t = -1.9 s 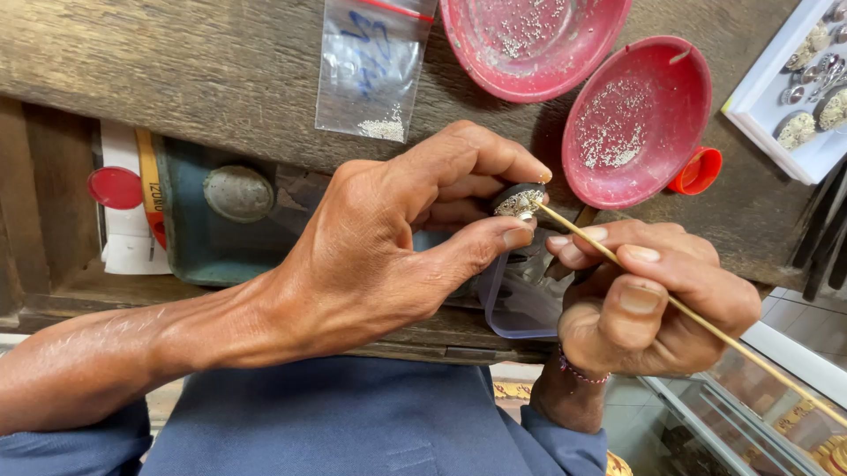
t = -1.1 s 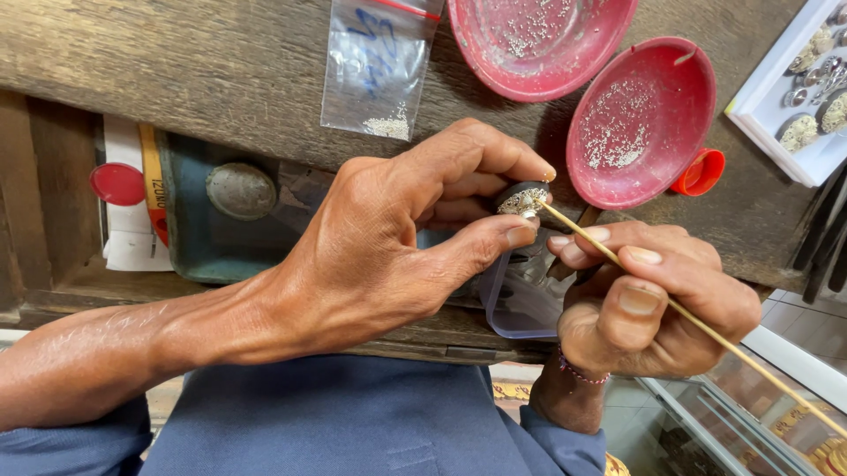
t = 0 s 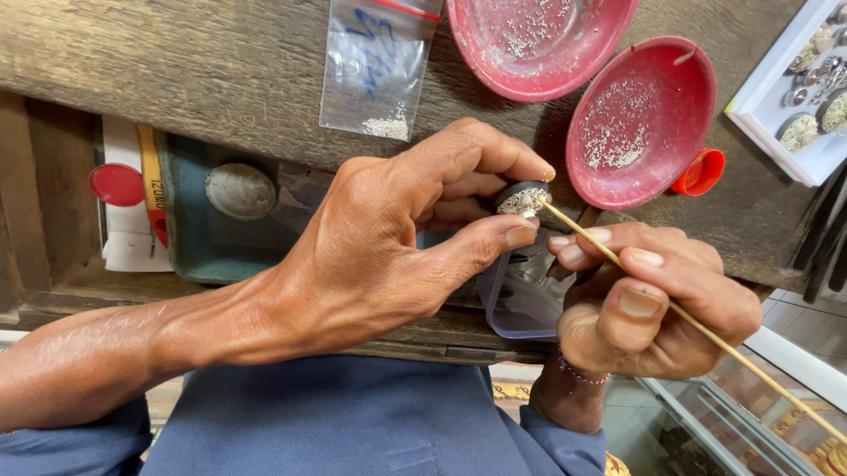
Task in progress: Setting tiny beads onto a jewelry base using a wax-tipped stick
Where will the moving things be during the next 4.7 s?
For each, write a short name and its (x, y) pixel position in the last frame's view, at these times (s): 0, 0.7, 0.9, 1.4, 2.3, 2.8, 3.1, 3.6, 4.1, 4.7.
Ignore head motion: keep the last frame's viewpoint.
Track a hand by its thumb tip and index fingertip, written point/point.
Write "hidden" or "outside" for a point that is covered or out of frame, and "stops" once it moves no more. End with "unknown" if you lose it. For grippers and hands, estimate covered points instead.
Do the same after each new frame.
dark oval jewelry base with silver filigree: (523, 201) (531, 211) (532, 214) (532, 211) (540, 202) (539, 200) (538, 200) (539, 200) (540, 202) (534, 216)
thin wax-tipped wooden stick: (695, 321) (722, 319) (726, 319) (708, 318) (771, 267) (764, 255) (762, 254) (758, 250) (771, 260) (715, 283)
left hand: (528, 231)/(543, 178) (529, 243)/(557, 187) (534, 247)/(561, 194) (535, 244)/(563, 190) (536, 227)/(562, 180) (536, 227)/(557, 178) (534, 225)/(557, 178) (534, 229)/(555, 177) (537, 229)/(562, 176) (534, 245)/(563, 195)
right hand: (646, 283)/(652, 260) (681, 281)/(682, 263) (681, 278)/(680, 258) (658, 271)/(666, 253) (739, 221)/(719, 216) (735, 216)/(722, 213) (730, 213)/(719, 212) (728, 213)/(714, 210) (773, 244)/(751, 237) (691, 266)/(675, 249)

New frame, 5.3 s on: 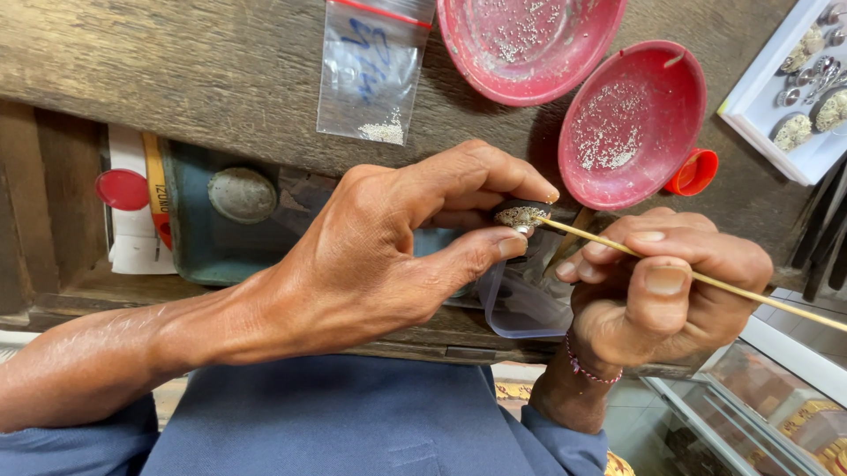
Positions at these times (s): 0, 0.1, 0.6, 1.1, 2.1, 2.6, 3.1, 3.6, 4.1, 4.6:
thin wax-tipped wooden stick: (697, 276) (696, 276) (698, 282) (693, 279) (694, 289) (691, 292) (690, 293) (689, 294) (686, 294) (710, 305)
right hand: (667, 257)/(650, 243) (665, 256)/(650, 244) (672, 261)/(660, 250) (660, 257)/(650, 247) (666, 266)/(660, 253) (660, 269)/(652, 255) (662, 269)/(654, 254) (660, 268)/(652, 258) (662, 266)/(654, 256) (674, 275)/(663, 258)

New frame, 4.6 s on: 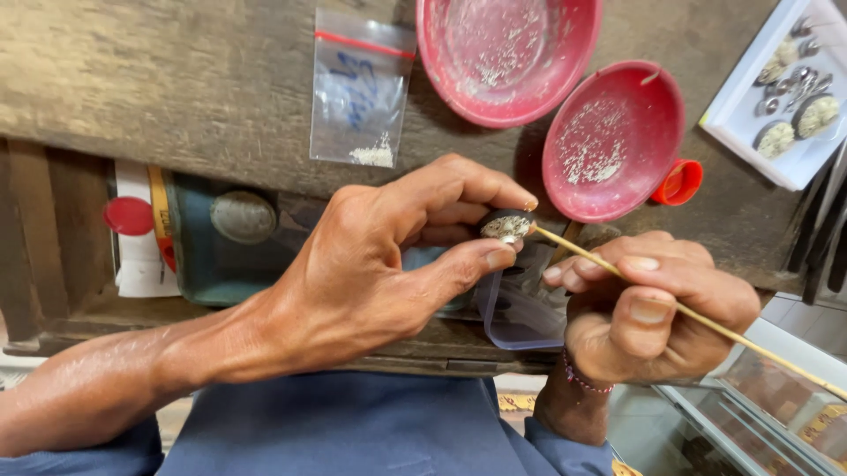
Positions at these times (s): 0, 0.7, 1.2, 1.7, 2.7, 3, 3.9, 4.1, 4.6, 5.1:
thin wax-tipped wooden stick: (692, 313) (685, 315) (684, 309) (680, 308) (676, 305) (676, 308) stops
right hand: (654, 285)/(646, 269) (645, 288)/(633, 270) (643, 280)/(635, 265) (643, 280)/(637, 265) (642, 278)/(637, 267) (638, 280)/(635, 266) (639, 288)/(635, 269) (644, 287)/(640, 271) (647, 290)/(638, 276) (639, 286)/(636, 271)

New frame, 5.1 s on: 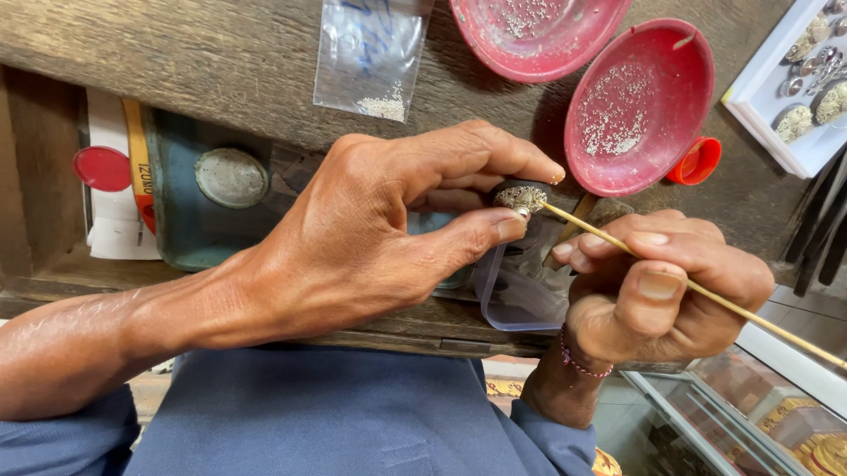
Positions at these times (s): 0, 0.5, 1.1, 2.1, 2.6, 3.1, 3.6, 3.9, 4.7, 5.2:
dark oval jewelry base with silver filigree: (520, 197) (519, 197) (520, 197) (530, 200) (556, 204) (621, 231) (659, 225) (656, 220) (624, 249) (623, 248)
thin wax-tipped wooden stick: (696, 286) (693, 287) (692, 285) (727, 296) (788, 280) (788, 307) (750, 300) (743, 296) (703, 184) (748, 181)
left hand: (517, 227)/(560, 176) (519, 227)/(562, 176) (521, 225)/(557, 174) (533, 232)/(566, 178) (551, 240)/(589, 180) (621, 259)/(651, 134) (669, 246)/(686, 120) (668, 236)/(682, 134) (625, 274)/(675, 156) (622, 276)/(675, 126)
right hand: (666, 258)/(659, 245) (665, 261)/(654, 245) (664, 259)/(656, 246) (695, 263)/(686, 250) (768, 236)/(757, 224) (755, 250)/(753, 230) (718, 249)/(712, 228) (721, 248)/(701, 226) (671, 152)/(656, 122) (696, 156)/(700, 115)

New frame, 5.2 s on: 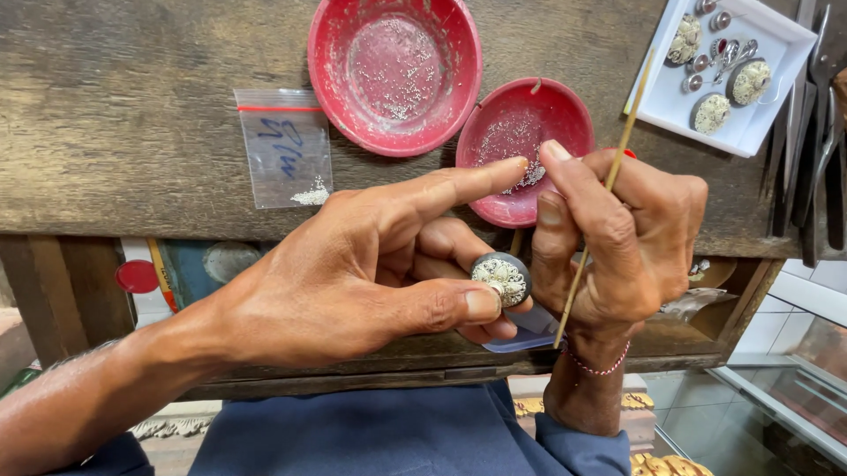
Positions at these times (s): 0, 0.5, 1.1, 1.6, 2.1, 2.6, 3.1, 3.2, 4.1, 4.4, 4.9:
thin wax-tipped wooden stick: (605, 198) (590, 196) (588, 182) (592, 180) (589, 190) (584, 182) (592, 173) (598, 181) (593, 184) (596, 177) (597, 177)
left hand: (490, 306)/(533, 165) (492, 317)/(543, 178) (488, 317)/(532, 164) (484, 316)/(527, 168) (481, 314)/(527, 174) (480, 317)/(524, 168) (484, 315)/(527, 170) (483, 310)/(525, 169) (484, 312)/(526, 169) (487, 320)/(533, 173) (493, 325)/(538, 172)
right hand: (556, 186)/(552, 151) (542, 167)/(532, 156) (544, 161)/(540, 151) (540, 180)/(540, 151) (539, 169)/(538, 155) (538, 164)/(538, 155) (547, 161)/(546, 156) (563, 161)/(562, 150) (534, 172)/(542, 168) (547, 165)/(545, 160) (545, 167)/(546, 162)

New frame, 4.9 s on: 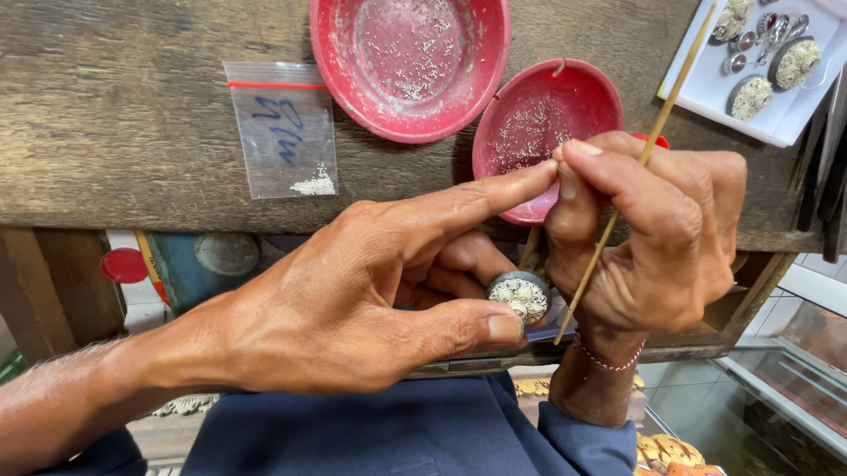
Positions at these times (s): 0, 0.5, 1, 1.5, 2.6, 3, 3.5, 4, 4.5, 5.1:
dark oval jewelry base with silver filigree: (519, 297) (505, 273) (456, 257) (436, 248) (446, 237) (454, 233) (467, 238) (470, 237) (466, 234) (461, 231)
thin wax-tipped wooden stick: (635, 173) (649, 179) (627, 205) (628, 207) (637, 207) (720, 266) (805, 248) (795, 236) (789, 234) (787, 261)
smaller pink bowl of beads: (548, 141) (544, 152) stops
left hand: (514, 335)/(567, 165) (497, 307)/(547, 160) (459, 293)/(469, 216) (445, 279)/(457, 224) (419, 240)/(454, 209) (446, 264)/(463, 208) (454, 273)/(473, 212) (456, 277)/(470, 210) (453, 271)/(466, 207) (455, 271)/(458, 209)
right hand: (576, 160)/(575, 154) (589, 160)/(600, 152) (587, 179)/(582, 171) (577, 192)/(583, 175) (587, 188)/(597, 167) (708, 240)/(762, 165) (799, 221)/(775, 211) (769, 197)/(751, 191) (773, 202)/(755, 192) (785, 239)/(767, 219)

